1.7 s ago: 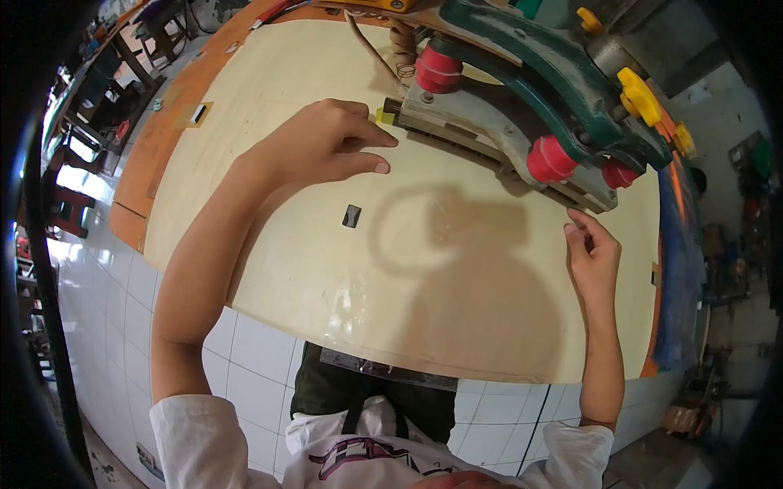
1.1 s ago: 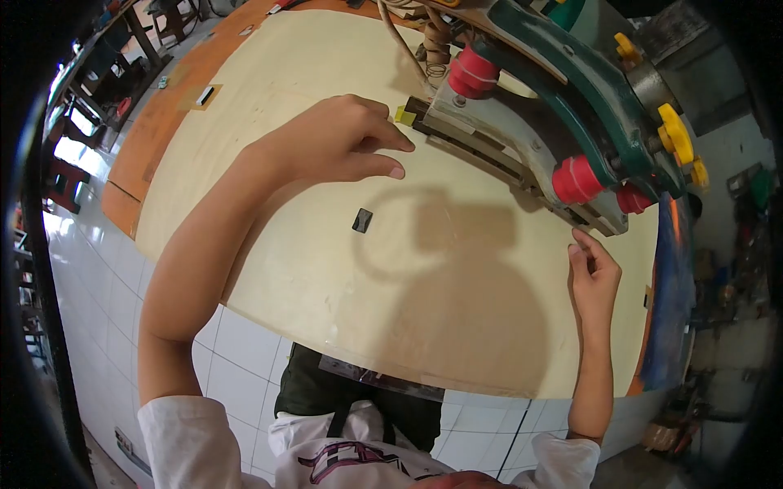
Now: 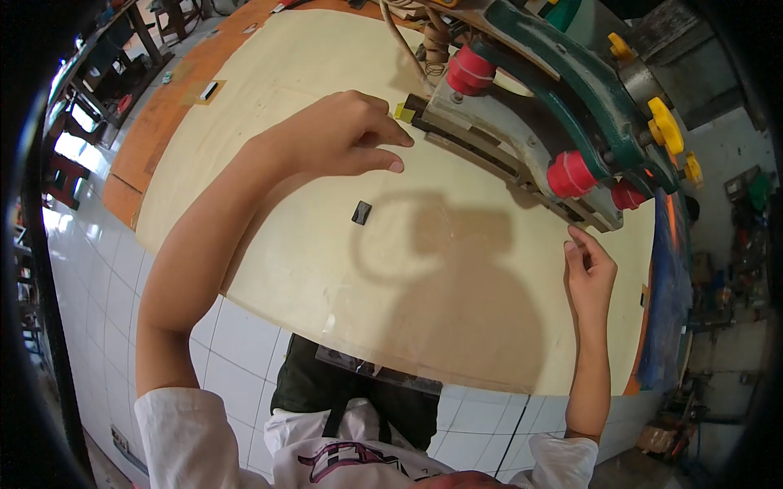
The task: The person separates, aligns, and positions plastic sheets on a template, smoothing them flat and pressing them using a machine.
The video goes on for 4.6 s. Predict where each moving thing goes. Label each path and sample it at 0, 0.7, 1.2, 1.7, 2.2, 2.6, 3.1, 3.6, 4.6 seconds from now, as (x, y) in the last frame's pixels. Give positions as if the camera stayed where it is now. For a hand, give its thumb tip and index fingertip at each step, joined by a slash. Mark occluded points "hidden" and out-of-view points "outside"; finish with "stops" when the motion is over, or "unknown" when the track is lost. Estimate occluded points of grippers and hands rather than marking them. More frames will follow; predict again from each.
wide clear plastic sheet: (440, 274) (440, 275) (460, 280) stops

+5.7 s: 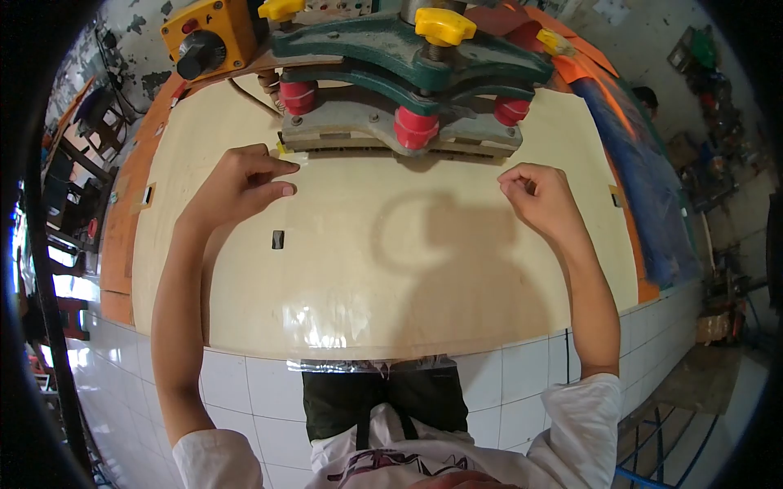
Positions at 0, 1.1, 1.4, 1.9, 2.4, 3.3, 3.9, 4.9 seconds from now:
long clear plastic strip: hidden (650, 185) (650, 185) (649, 200) (651, 195) (652, 200) (661, 206) (665, 225)
wide clear plastic sheet: (385, 259) (395, 240) (399, 240) (399, 241) (399, 241) (395, 240) stops
left hand: (290, 192)/(292, 170) (279, 191)/(282, 183) (279, 190)/(280, 182) (280, 190)/(282, 181) (280, 191)/(282, 182) (281, 190)/(282, 180) (282, 189)/(282, 180) (494, 265)/(496, 236)
right hand: (505, 187)/(506, 184) (656, 220)/(665, 224) (665, 232)/(671, 238) (667, 248)/(673, 251) (676, 247)/(674, 253) (676, 249)/(679, 253) (697, 211)/(696, 219) (680, 179)/(680, 163)

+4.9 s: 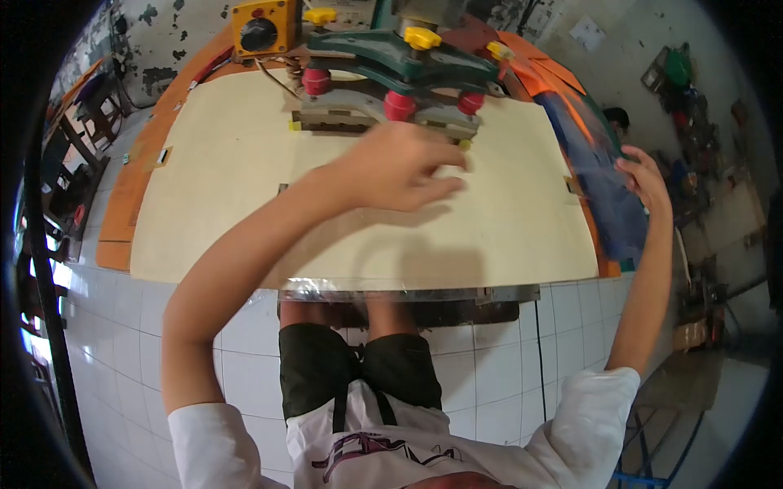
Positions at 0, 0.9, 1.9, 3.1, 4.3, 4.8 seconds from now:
long clear plastic strip: (602, 183) (610, 186) (569, 162) (416, 271) (317, 282) (335, 291)
left hand: (450, 186)/(451, 170) (587, 170)/(592, 172) (530, 128)/(535, 128) (336, 303)/(368, 302) (292, 430)/(342, 418) (292, 342)/(300, 359)
right hand: (622, 159)/(624, 149) (613, 180)/(611, 182) (570, 164)/(583, 145) (449, 254)/(394, 270) (426, 221)/(400, 194) (450, 219)/(420, 195)

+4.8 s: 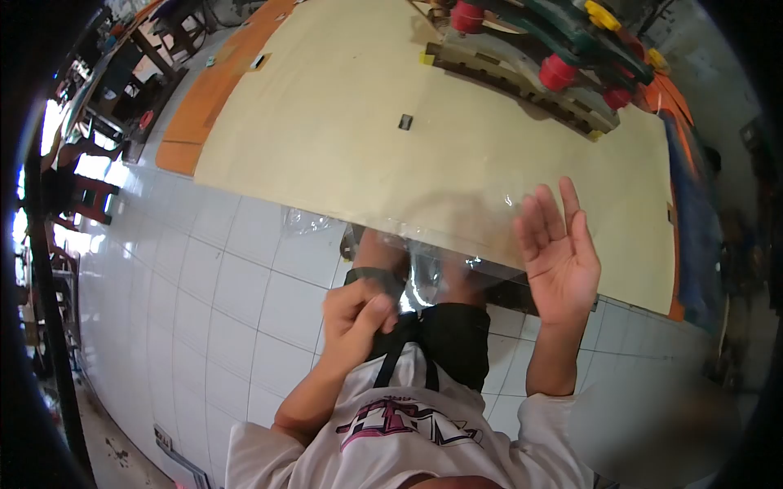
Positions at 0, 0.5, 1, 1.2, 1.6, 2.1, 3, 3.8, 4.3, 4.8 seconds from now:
long clear plastic strip: (447, 251) (464, 263) (435, 280) (438, 279) (456, 247) (491, 219) (476, 156) (474, 128) (508, 120) (520, 133)
left hand: (382, 297)/(383, 316) (207, 327)/(215, 336) (187, 312)/(193, 316) (187, 313)/(193, 317) (164, 259)/(173, 261) (126, 180)/(134, 178) (231, 67)/(236, 74) (326, 62)/(301, 59) (318, 53)/(301, 38) (312, 53)/(296, 39)
right hand: (586, 214)/(562, 177) (650, 222)/(647, 205) (649, 225)/(645, 215) (646, 225)/(643, 217) (691, 251)/(687, 247) (701, 276)/(697, 273) (694, 220)/(692, 220) (685, 211)/(684, 204) (681, 214)/(683, 217) (677, 217)/(677, 223)

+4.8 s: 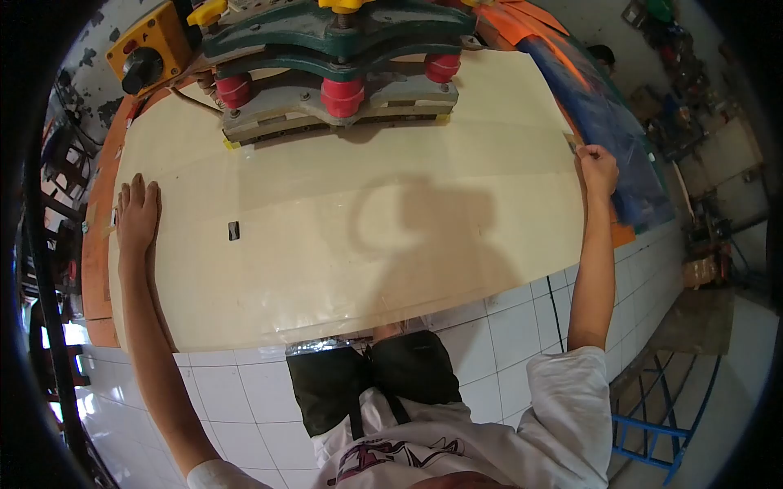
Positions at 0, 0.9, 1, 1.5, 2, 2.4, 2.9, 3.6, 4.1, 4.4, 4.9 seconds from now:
long clear plastic strip: (355, 169) (319, 156) (317, 155) (320, 167) (323, 168) (322, 168) (310, 159) (321, 163) (327, 167) (329, 169) (318, 166)
right hand: (580, 147)/(584, 152) (505, 116)/(510, 98) (509, 116)/(514, 98) (509, 116)/(509, 99) (505, 116)/(510, 98) (506, 116)/(508, 99) (500, 117)/(506, 99) (499, 120)/(506, 100) unknown

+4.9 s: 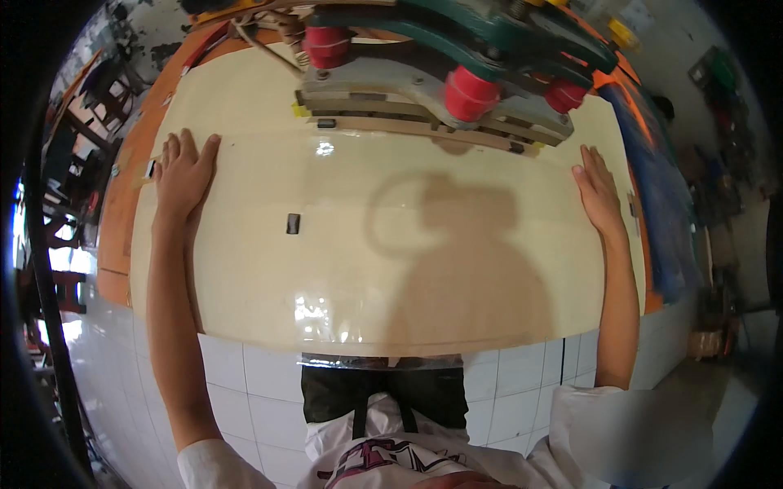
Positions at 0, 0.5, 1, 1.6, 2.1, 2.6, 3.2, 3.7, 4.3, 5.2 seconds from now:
long clear plastic strip: (398, 166) (396, 166) (382, 163) (382, 164) (382, 165) (386, 160) (404, 163) (419, 165) (431, 168) (432, 172)
wide clear plastic sheet: (401, 253) (401, 253) (401, 253) (401, 253) (401, 253) (401, 253) (401, 253) (401, 253) (422, 244) (420, 246)

